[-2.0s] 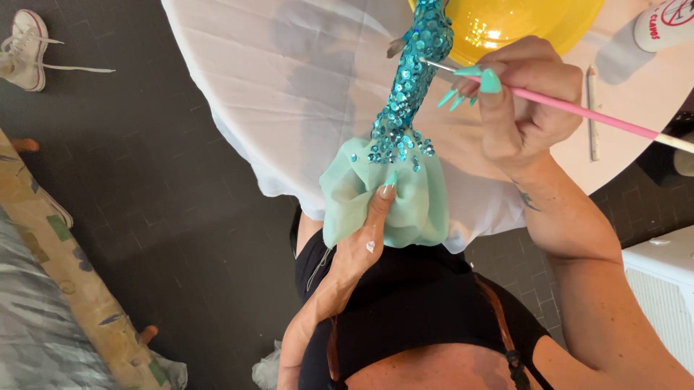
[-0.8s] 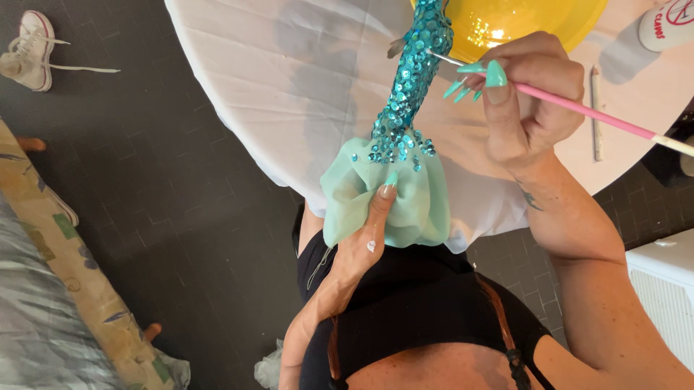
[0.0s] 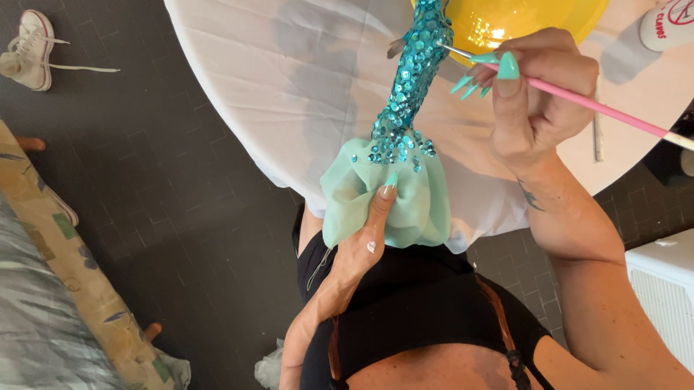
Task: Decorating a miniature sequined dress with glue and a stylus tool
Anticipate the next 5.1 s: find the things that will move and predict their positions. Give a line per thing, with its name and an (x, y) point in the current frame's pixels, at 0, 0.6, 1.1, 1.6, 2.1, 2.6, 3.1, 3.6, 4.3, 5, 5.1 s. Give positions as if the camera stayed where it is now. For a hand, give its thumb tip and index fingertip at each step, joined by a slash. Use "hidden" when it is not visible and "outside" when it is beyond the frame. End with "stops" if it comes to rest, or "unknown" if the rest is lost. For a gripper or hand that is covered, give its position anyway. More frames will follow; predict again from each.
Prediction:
doll in turquoise sequined dress: (395, 126) (395, 125) (395, 125) (395, 124) (395, 125) (395, 124) (393, 124) (385, 123) (388, 114) (386, 95) (384, 94)
pink paintbrush: (578, 99) (591, 89) (581, 82) (569, 88) (567, 90) (562, 98) (565, 99) (502, 374) hidden hidden hidden
white stylus pencil: (597, 119) (597, 119) (597, 119) (597, 119) (597, 119) (597, 119) (597, 119) (597, 119) (620, 106) (675, 30) (628, 7)
left hand: (393, 183)/(398, 158) (393, 184)/(397, 157) (391, 185)/(395, 158) (391, 186)/(393, 158) (392, 185)/(394, 159) (391, 186)/(393, 159) (391, 186)/(393, 159) (383, 186)/(378, 161) (388, 178)/(381, 150) (385, 165)/(378, 134) (383, 164)/(375, 135)
right hand: (505, 67)/(486, 76) (523, 56)/(532, 59) (516, 50)/(522, 51) (507, 55)/(518, 54) (505, 58)/(515, 57) (495, 64)/(508, 59) (500, 61)/(508, 59) (446, 327)/(425, 324) (604, 114)/(657, 102) (658, 41)/(656, 29) outside

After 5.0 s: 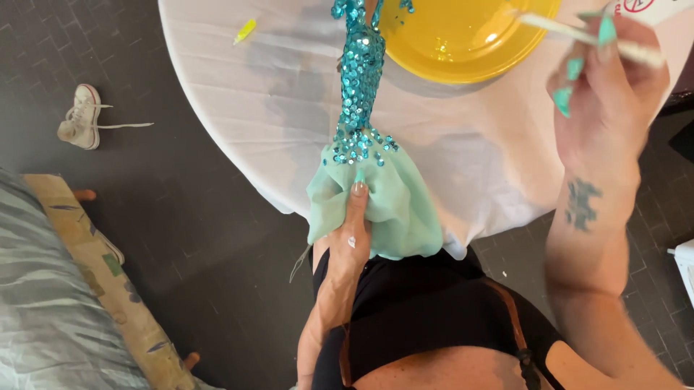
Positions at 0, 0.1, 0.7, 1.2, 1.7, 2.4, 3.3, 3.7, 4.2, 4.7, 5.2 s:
white stylus pencil: (586, 36) (548, 20) (475, 4) (471, 7) (468, 20) (449, 16) (455, 13) (457, 13) (454, 16) (484, 9) (440, 21)
right hand: (597, 41)/(595, 31) outside/(568, 7) outside/(481, 9) outside/(479, 11) (471, 12)/(453, 21) (452, 14)/(440, 21) unknown

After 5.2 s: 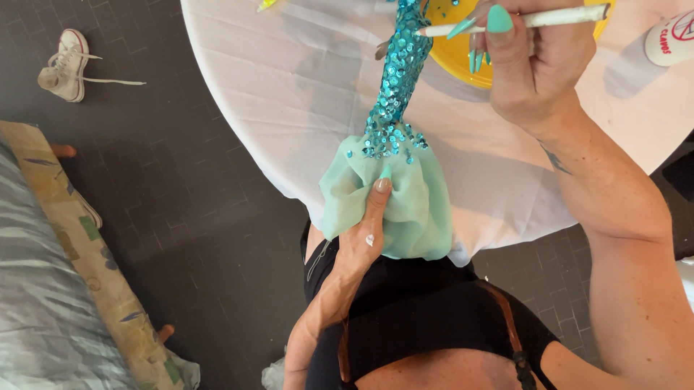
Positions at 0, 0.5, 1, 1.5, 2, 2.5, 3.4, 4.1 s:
white stylus pencil: (514, 22) (512, 28) (518, 9) (510, 19) (529, 10) (536, 32) (519, 39) (519, 28)
right hand: (505, 14)/(491, 22) (502, 25)/(490, 25) outside/(557, 27) outside/(530, 20) outside/(561, 18) (539, 22)/(519, 25) (522, 29)/(507, 28) (553, 2)/(542, 31)

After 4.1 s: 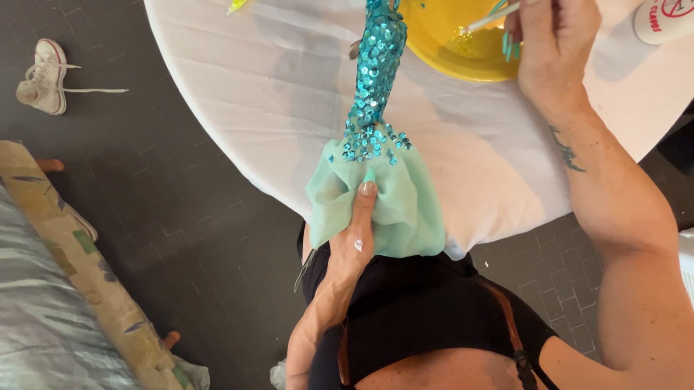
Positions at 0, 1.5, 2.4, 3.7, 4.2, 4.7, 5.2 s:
white stylus pencil: (501, 14) (477, 47) (479, 48) (459, 75) (454, 83) (454, 78) (476, 74)
right hand: outside/(526, 16) (474, 42)/(459, 37) (478, 43)/(463, 38) (458, 76)/(438, 65) (449, 88)/(431, 71) (450, 87)/(433, 71) (471, 73)/(446, 69)

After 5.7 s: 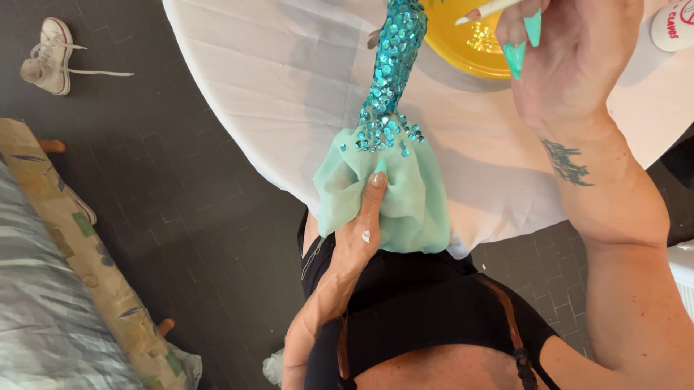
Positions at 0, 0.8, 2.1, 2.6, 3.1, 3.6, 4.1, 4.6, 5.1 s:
white stylus pencil: (496, 5) (440, 214) (563, 177) outside (515, 7) (518, 5) (515, 44) (495, 44) (487, 43)
left hand: (379, 172)/(382, 143) (390, 162)/(378, 146) (379, 172)/(378, 141) stops
right hand: outside/(549, 13) (429, 213)/(438, 203) (605, 167)/(558, 162) outside/(559, 10) outside/(525, 0) outside (489, 41)/(490, 35) (467, 43)/(471, 37) (460, 45)/(465, 37)

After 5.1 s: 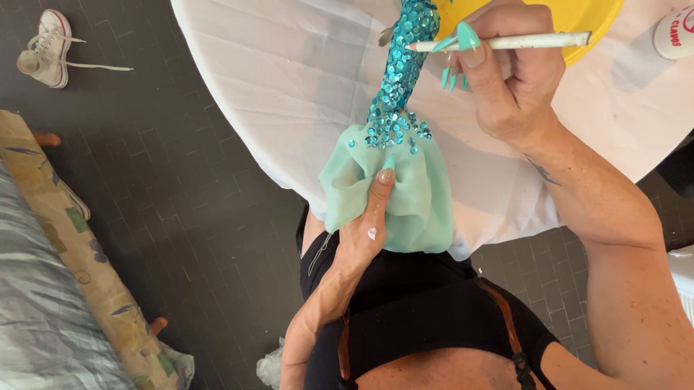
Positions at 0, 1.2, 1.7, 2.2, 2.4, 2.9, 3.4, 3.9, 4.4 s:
white stylus pencil: (500, 42) (518, 15) (526, 12) (533, 29) (527, 44) (496, 59) (502, 57) (503, 57) (587, 23)
right hand: (473, 43)/(477, 35) outside/(539, 15) outside/(548, 12) (541, 21)/(541, 22) (504, 44)/(504, 38) (472, 56)/(472, 51) (479, 53)/(481, 48) (481, 53)/(483, 47) (581, 17)/(586, 6)

